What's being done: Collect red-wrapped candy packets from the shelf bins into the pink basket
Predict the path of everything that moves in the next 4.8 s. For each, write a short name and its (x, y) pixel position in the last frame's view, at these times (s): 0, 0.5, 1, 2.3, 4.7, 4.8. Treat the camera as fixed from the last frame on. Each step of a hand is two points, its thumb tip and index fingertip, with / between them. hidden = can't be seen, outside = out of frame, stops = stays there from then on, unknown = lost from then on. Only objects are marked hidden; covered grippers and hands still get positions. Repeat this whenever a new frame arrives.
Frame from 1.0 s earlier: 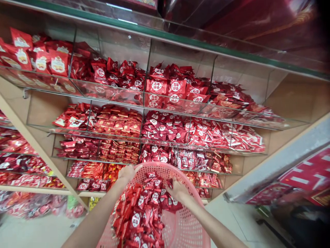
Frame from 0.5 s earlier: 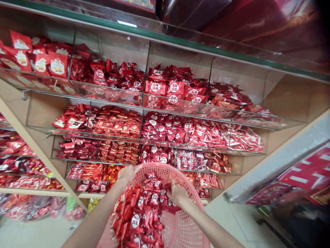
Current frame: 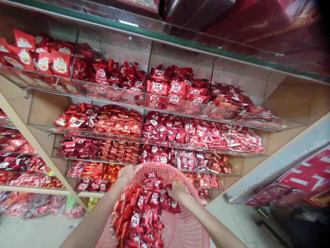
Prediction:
pink plastic basket: (155, 213) (155, 211) (155, 198) (156, 177) (154, 211) (154, 210)
bunch of dark red candy packets: hidden hidden hidden (163, 121) (170, 187) (170, 187)

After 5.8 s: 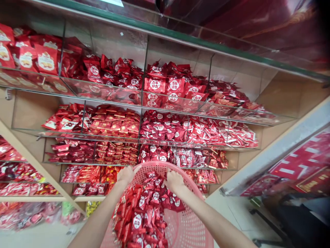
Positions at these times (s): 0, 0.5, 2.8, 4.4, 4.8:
pink plastic basket: (157, 211) (157, 212) (157, 212) (157, 207) (158, 198)
bunch of dark red candy packets: (167, 185) (169, 186) (173, 189) hidden hidden
right hand: (167, 180)/(169, 172) (169, 179)/(174, 173) (182, 189)/(177, 185) unknown

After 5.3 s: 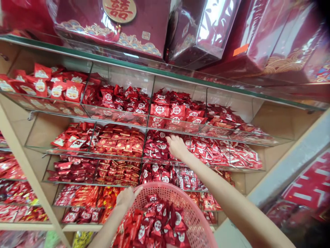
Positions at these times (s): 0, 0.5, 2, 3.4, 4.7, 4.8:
pink plastic basket: (161, 222) (161, 220) (160, 222) (162, 223) (160, 245) (160, 243)
right hand: (172, 145)/(166, 138) (160, 146)/(157, 140) (159, 146)/(164, 142) (161, 145)/(160, 143) (159, 148)/(161, 139) (159, 147)/(162, 139)

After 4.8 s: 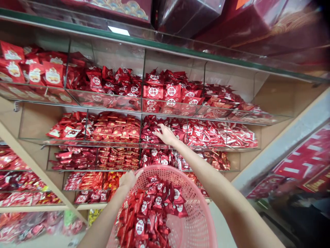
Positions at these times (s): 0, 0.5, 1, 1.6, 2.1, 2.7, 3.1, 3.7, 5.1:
bunch of dark red candy packets: (158, 131) (153, 131) (169, 167) (171, 190) (172, 192) (177, 196) (177, 197) (171, 193) hidden
right hand: (155, 132)/(158, 125) (148, 138)/(153, 129) (165, 167)/(169, 153) (171, 189)/(174, 177) (171, 194)/(174, 177) (181, 208)/(183, 206) (180, 212)/(182, 212) (167, 190)/(175, 189) (171, 186)/(163, 183)

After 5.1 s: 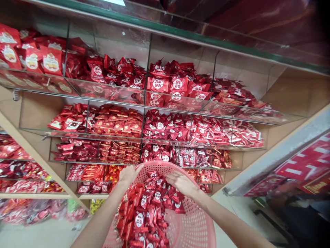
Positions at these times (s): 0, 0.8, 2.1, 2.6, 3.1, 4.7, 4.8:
pink plastic basket: (159, 211) (159, 211) (159, 211) (160, 201) (160, 197) stops
right hand: (172, 181)/(164, 179) (170, 192)/(165, 186) unknown

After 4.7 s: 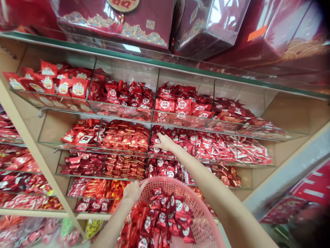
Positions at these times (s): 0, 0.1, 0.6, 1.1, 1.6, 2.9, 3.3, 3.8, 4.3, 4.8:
pink plastic basket: (167, 220) (167, 220) (166, 221) (167, 226) (166, 228) (165, 241) (164, 236) stops
bunch of dark red candy packets: (157, 141) (157, 141) (157, 141) (157, 143) (157, 143) (161, 140) (183, 174) (183, 207) (180, 200) (178, 201)
right hand: (154, 147)/(157, 136) (154, 147)/(157, 136) (155, 147)/(156, 136) (154, 146)/(160, 142) (152, 152)/(158, 146) (156, 146)/(159, 142) (179, 183)/(180, 169) (186, 210)/(187, 193) (179, 196)/(184, 186) (176, 198)/(180, 183)

